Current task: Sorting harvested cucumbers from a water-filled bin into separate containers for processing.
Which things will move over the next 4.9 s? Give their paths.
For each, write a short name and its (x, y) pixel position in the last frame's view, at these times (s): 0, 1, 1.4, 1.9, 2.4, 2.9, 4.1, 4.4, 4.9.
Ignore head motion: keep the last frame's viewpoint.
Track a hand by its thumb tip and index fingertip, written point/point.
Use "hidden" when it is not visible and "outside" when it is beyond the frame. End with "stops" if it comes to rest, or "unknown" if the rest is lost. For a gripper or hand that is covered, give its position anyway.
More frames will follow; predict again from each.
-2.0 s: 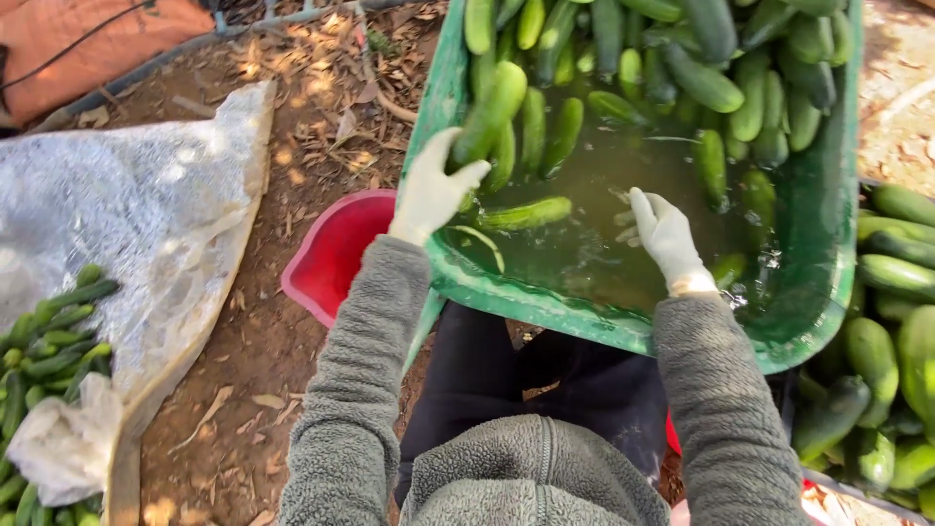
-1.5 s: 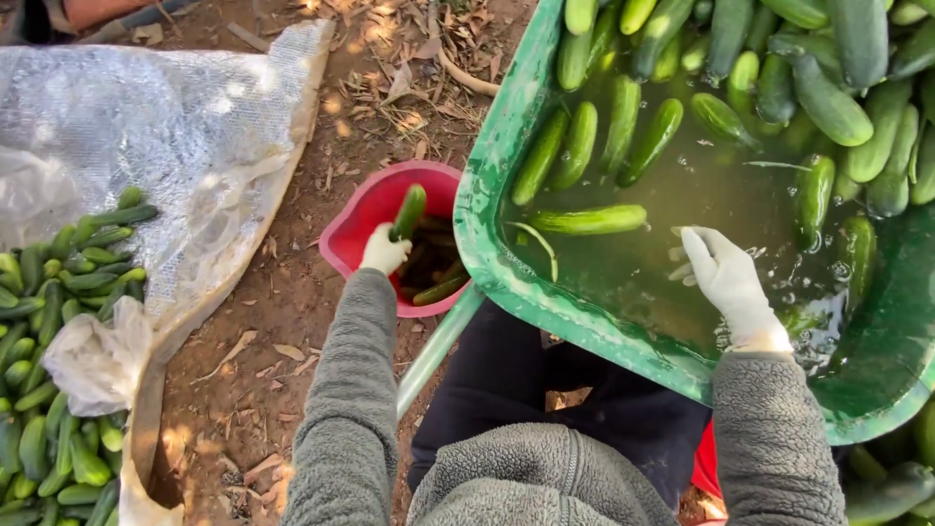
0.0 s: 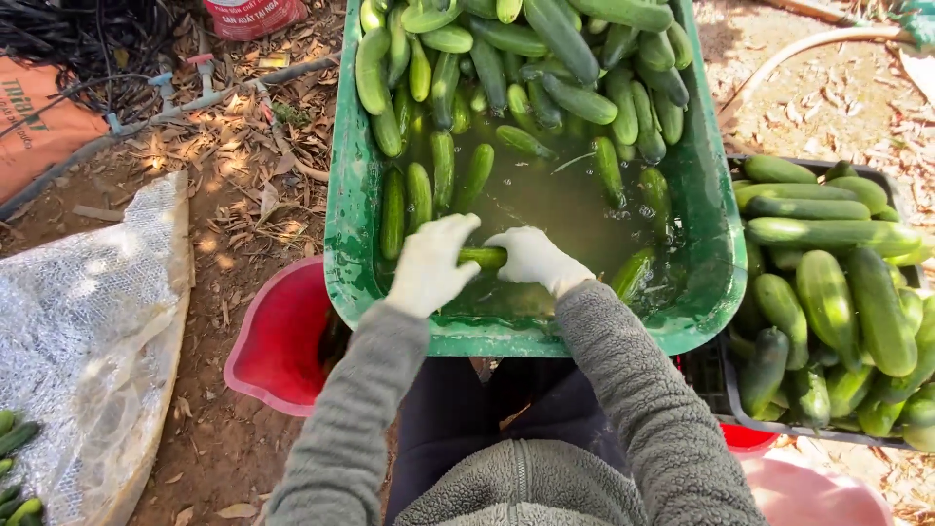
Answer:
slender striped light-green cucumber: (481, 257) (513, 233) (515, 233) (511, 254) (520, 233) (518, 266) (517, 224) (495, 227) (496, 237)
left hand: (474, 264)/(477, 219) (495, 230)/(496, 244) (510, 250)/(503, 247) (491, 235)/(488, 238) (521, 254)/(511, 237) (492, 245)/(489, 251) (507, 259)/(498, 214) (501, 243)/(487, 237) (496, 217)/(499, 239)
right hand: (501, 275)/(487, 246) (516, 211)/(539, 203) (513, 211)/(526, 205) (515, 213)/(533, 217) (530, 190)/(530, 205) (509, 219)/(526, 227) (551, 188)/(537, 213) (544, 192)/(554, 193) (494, 218)/(479, 206)

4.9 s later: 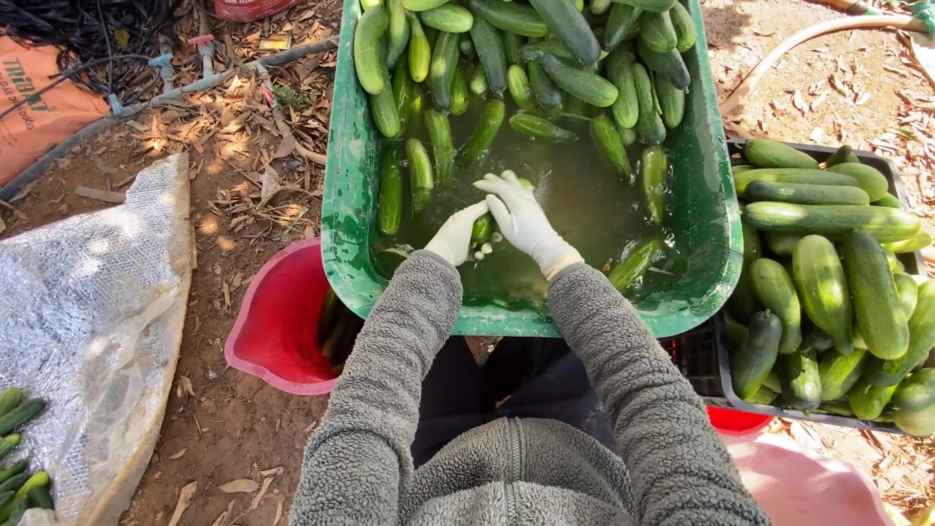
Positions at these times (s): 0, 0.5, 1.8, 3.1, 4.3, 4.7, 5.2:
slender striped light-green cucumber: (492, 216) (515, 218) (517, 217) (509, 215) (307, 308) (339, 355) (351, 328)
left hand: (493, 197)/(496, 219) (515, 217)/(503, 214) (502, 221)/(489, 223) (496, 238)/(489, 220) (313, 304)/(322, 309) (342, 349)/(339, 351) (341, 352)/(338, 339)
right hand: (491, 197)/(476, 184) (523, 185)/(544, 191) (541, 184)/(541, 189) (523, 184)/(529, 191) (517, 184)/(512, 184) (512, 180)/(508, 182) (508, 181)/(505, 181)

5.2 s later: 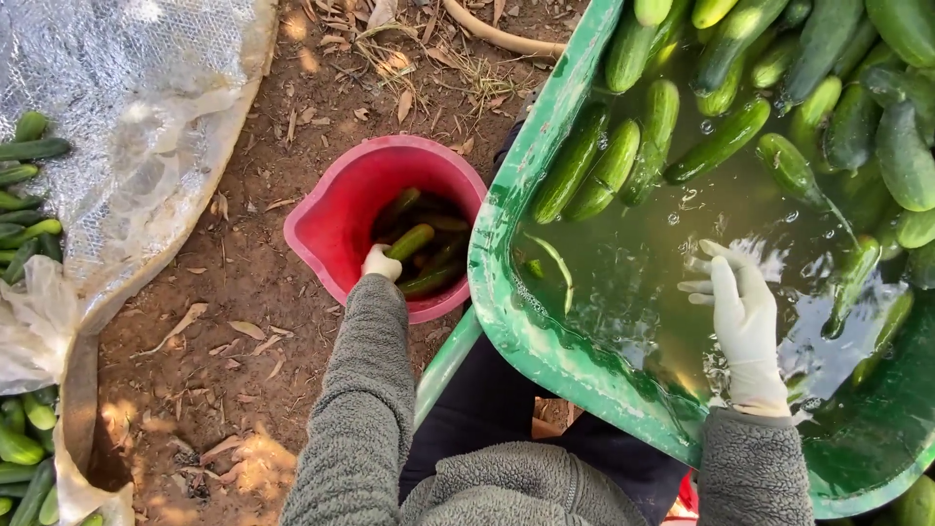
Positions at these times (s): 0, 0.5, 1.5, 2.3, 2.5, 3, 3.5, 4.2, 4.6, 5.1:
medium striped green cucumber: (652, 140) (652, 140) (652, 140) (661, 246) (668, 264) (672, 260) (668, 248) (671, 257) (666, 252) (658, 261)
left hand: (390, 267)/(390, 248) (399, 271)/(400, 252) (408, 271)/(404, 253) (620, 274)/(665, 225) (630, 286)/(663, 245) (688, 263)/(684, 260) (673, 250)/(679, 251) (665, 319)/(667, 269) (687, 264)/(674, 276) (676, 256)/(664, 290)
right hand: (719, 260)/(705, 244) (716, 262)/(707, 248) (634, 152)/(650, 162) (711, 293)/(715, 262) (734, 293)/(707, 275) (682, 254)/(718, 241) (679, 259)/(679, 255) (751, 244)/(725, 247) (674, 260)/(671, 256) (725, 241)/(719, 246)

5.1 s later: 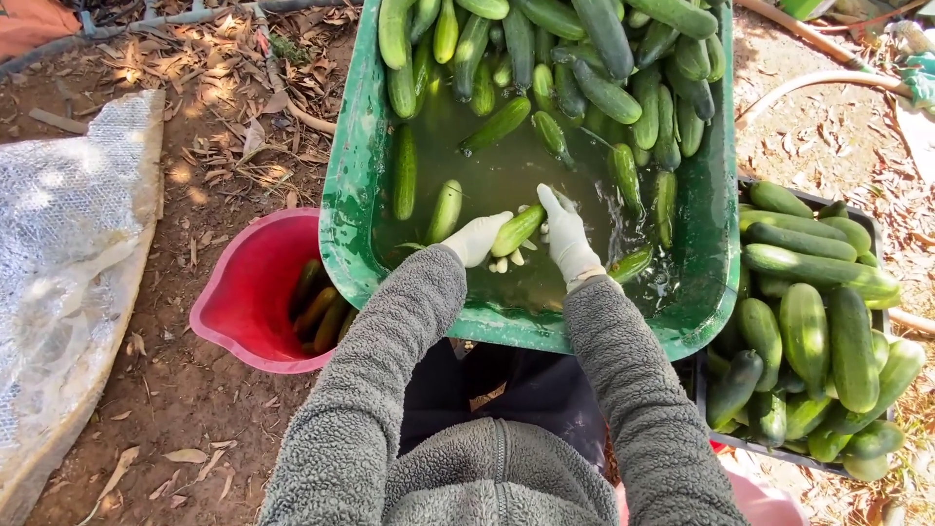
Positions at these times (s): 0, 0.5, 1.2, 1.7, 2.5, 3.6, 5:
medium striped green cucumber: (519, 229) (524, 216) (529, 219) (533, 216) (529, 213) (520, 215) (538, 218)
left hand: (512, 210)/(519, 241) (517, 200)/(516, 222) (509, 198)/(525, 234) (520, 205)/(518, 238) (525, 244)/(510, 211) (520, 230)/(500, 217) (532, 248)/(518, 221)
right hand: (541, 187)/(548, 197) (535, 189)/(547, 195) (567, 183)/(567, 187) (535, 190)/(553, 189) (545, 189)/(549, 200) (545, 187)/(544, 202) (522, 205)/(540, 206)

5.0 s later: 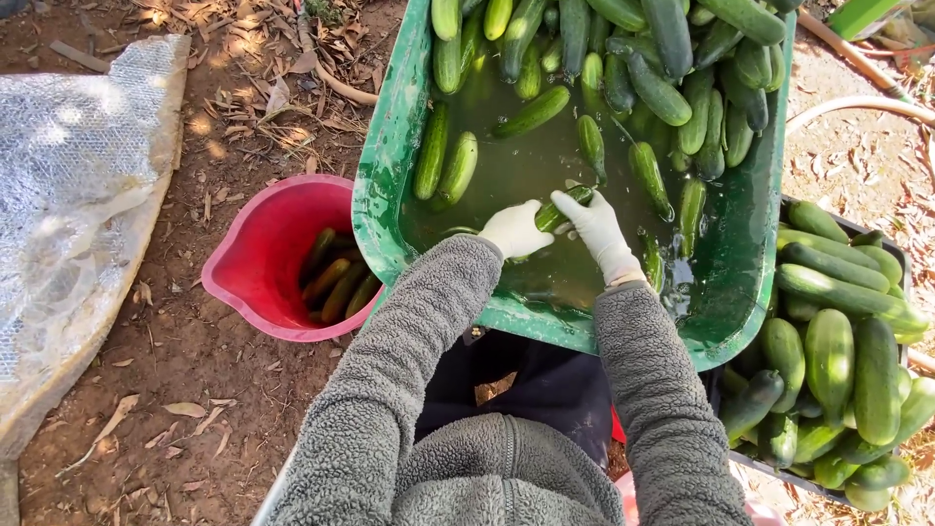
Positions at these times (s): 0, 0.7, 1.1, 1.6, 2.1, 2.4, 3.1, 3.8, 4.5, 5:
medium striped green cucumber: (562, 209) (448, 101) (293, 200) (354, 290) hidden hidden hidden hidden hidden hidden
short dark-green cucumber: (650, 180) (650, 180) (650, 180) (647, 167) (617, 176) (579, 201) (544, 209) stops
left hand: (555, 238)/(543, 210) (461, 142)/(439, 111) (304, 228)/(291, 212) (356, 307)/(344, 285) (362, 299)/(358, 295) (279, 172)/(284, 149) (528, 245)/(525, 215) (531, 241)/(520, 204) (538, 232)/(529, 210) (540, 240)/(524, 225)
right hand: (550, 193)/(567, 197) (606, 176)/(594, 166) (645, 167)/(655, 154) (643, 179)/(675, 165) (601, 191)/(630, 176) (554, 214)/(592, 185) (526, 200)/(551, 199) (564, 183)/(555, 202) (563, 180)/(559, 190) (536, 209)/(551, 199)

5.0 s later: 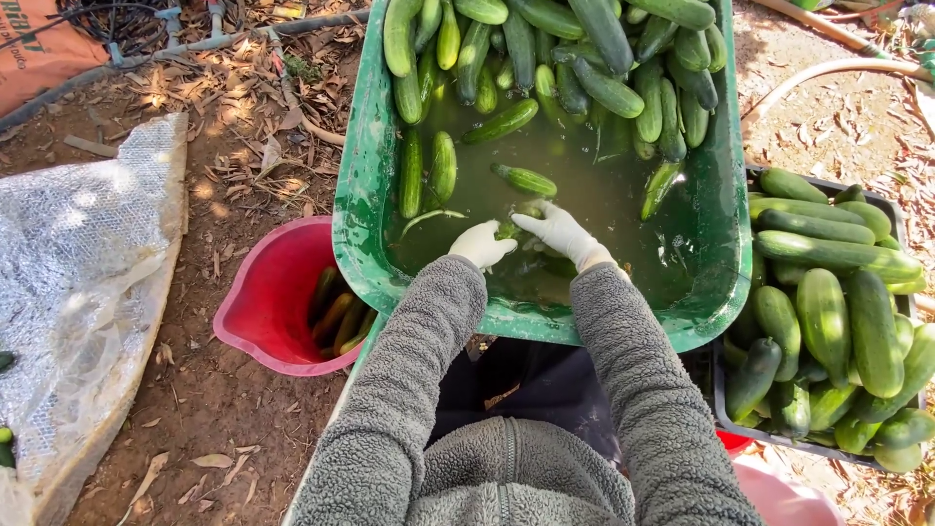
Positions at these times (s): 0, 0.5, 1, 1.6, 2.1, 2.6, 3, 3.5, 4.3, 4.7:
left hand: (520, 247)/(505, 236) (514, 229)/(505, 231) (517, 222)/(505, 227) (530, 230)/(516, 218) (517, 229)/(513, 211) (517, 210)/(512, 221) (520, 228)/(501, 215) (510, 211)/(509, 232) (521, 240)/(510, 211) (525, 239)/(512, 212)
right hand: (512, 218)/(528, 207) (516, 209)/(531, 205) (533, 219)/(531, 196) (545, 192)/(547, 202) (514, 209)/(533, 194) (526, 196)/(538, 186) (551, 192)/(554, 206) (525, 195)/(539, 194) (549, 189)/(547, 198) (543, 187)/(538, 199)

